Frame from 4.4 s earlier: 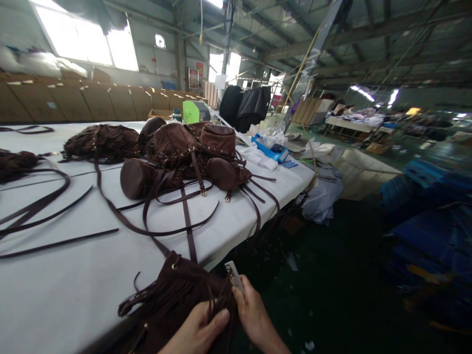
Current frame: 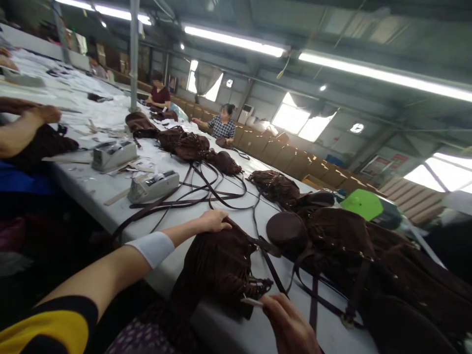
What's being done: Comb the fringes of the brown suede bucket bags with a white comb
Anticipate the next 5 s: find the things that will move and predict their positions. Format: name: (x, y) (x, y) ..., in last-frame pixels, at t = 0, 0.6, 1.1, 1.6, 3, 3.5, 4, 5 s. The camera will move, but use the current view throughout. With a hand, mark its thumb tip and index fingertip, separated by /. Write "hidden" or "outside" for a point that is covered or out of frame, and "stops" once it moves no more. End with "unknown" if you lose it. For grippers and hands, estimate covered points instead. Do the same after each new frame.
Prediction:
brown suede fringed bucket bag: (219, 264) (226, 263) (233, 239) (256, 288) (238, 274) (236, 274) (235, 266) (237, 265)
white comb: (254, 303) (223, 300) (250, 319) outside hidden (234, 348) (222, 318) (206, 280)
left hand: (232, 226)/(226, 221) (240, 221)/(234, 221) (247, 205)/(244, 205) (285, 238)/(280, 236) (246, 224)/(243, 225) (257, 312)/(265, 309) (252, 292)/(261, 285) (232, 242)/(235, 223)
right hand: (271, 310)/(258, 303) (222, 301)/(212, 300) unknown

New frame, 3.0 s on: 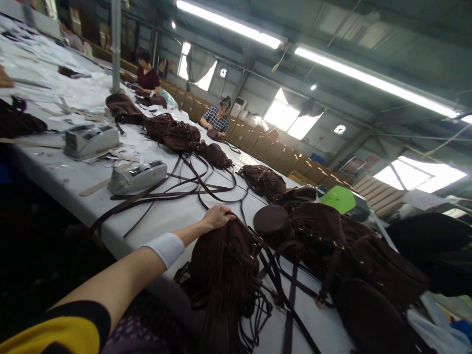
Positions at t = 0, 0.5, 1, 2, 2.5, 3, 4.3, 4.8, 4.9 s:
brown suede fringed bucket bag: (225, 264) (224, 264) (223, 256) (224, 255) (222, 254) (222, 243) (230, 243) (224, 242) (223, 239)
white comb: hidden (220, 332) (208, 305) (194, 270) (176, 307) (198, 322) (227, 281) (206, 286) (203, 287)
left hand: (235, 216)/(232, 216) (243, 298)/(250, 295) (238, 280)/(247, 272) (220, 233)/(225, 214) (218, 227)/(223, 213) (218, 218)/(215, 202) (233, 208)/(230, 198) (223, 215)/(222, 201) (220, 214)/(219, 200)

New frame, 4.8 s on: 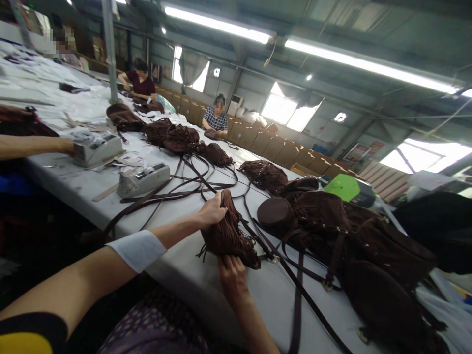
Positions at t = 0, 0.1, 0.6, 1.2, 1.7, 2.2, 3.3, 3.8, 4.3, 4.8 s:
brown suede fringed bucket bag: (229, 233) (228, 231) (220, 227) (219, 239) (222, 232) (219, 238) (221, 240) (221, 236) (216, 241) (213, 239)
white comb: (215, 273) (212, 275) (198, 280) (182, 310) (205, 307) (255, 285) hidden (251, 270) (215, 215) (202, 234)
left hand: (226, 209)/(224, 196) (223, 209)/(222, 196) (211, 206)/(210, 193) (214, 257)/(221, 240) (216, 249)/(224, 235) unknown
right hand: (222, 261)/(217, 256) (220, 258)/(214, 255) (207, 279)/(201, 281) (193, 317)/(185, 313) (204, 311)/(196, 317) (263, 288)/(256, 278) (214, 308)/(207, 316) (259, 280)/(251, 269) (221, 219)/(215, 218) (213, 237)/(209, 240)

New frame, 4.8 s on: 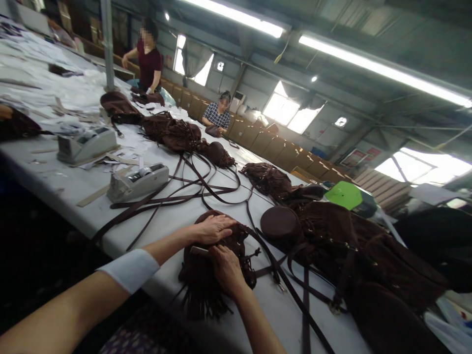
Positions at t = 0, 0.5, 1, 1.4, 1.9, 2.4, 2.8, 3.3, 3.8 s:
brown suede fringed bucket bag: (214, 258) (216, 261) (215, 262) (216, 257) (217, 265) (210, 275) (214, 279) (210, 278) (207, 281)
white comb: (202, 252) (190, 293) (250, 311) (252, 283) (240, 296) (224, 316) (249, 313) (234, 342) (278, 344)
left hand: (225, 235)/(232, 226) (223, 251)/(226, 239) (229, 261)/(234, 245) (229, 282)/(228, 282) (237, 277)/(241, 282) (222, 258)/(226, 259) (232, 326)/(251, 293) (241, 333)/(236, 322) (244, 301)/(244, 297)
right hand: (214, 255)/(209, 259) (202, 311)/(194, 304) (257, 328)/(250, 315) (263, 296)/(254, 281) (234, 285)/(227, 277) (225, 334)/(228, 338) (239, 331)/(238, 309) (236, 349)/(231, 351) outside/(267, 332)

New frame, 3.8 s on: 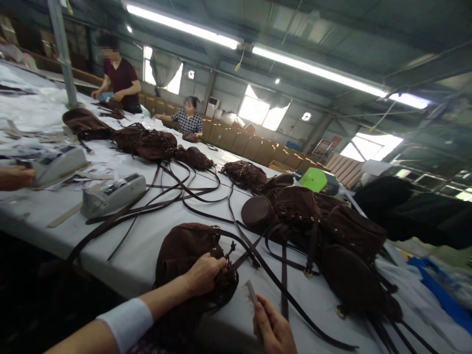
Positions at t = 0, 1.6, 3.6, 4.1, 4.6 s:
brown suede fringed bucket bag: (194, 267) (185, 239) (192, 249) (187, 251) (193, 250)
white comb: (252, 297) (187, 296) (228, 291) (242, 277) (228, 246)
left hand: (227, 275)/(227, 272) (173, 208)/(176, 202) (211, 240)/(220, 230) (209, 242)/(210, 248) (215, 229)/(209, 233)
right hand: (254, 302)/(245, 292) (204, 286)/(197, 286) (229, 295)/(221, 288) (243, 280)/(234, 283) (226, 235)/(222, 239)

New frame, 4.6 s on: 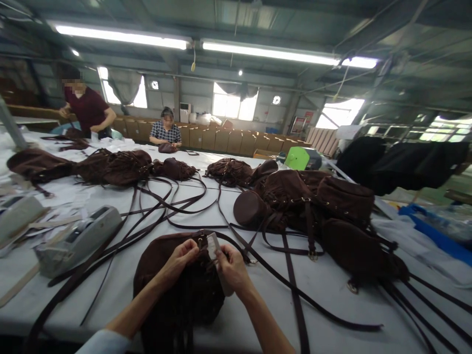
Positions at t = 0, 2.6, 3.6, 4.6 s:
white comb: (219, 262) hidden (244, 286) (224, 296)
left hand: (200, 247)/(196, 253) (156, 272)/(160, 255) (215, 274)/(226, 262) (223, 257)/(220, 263)

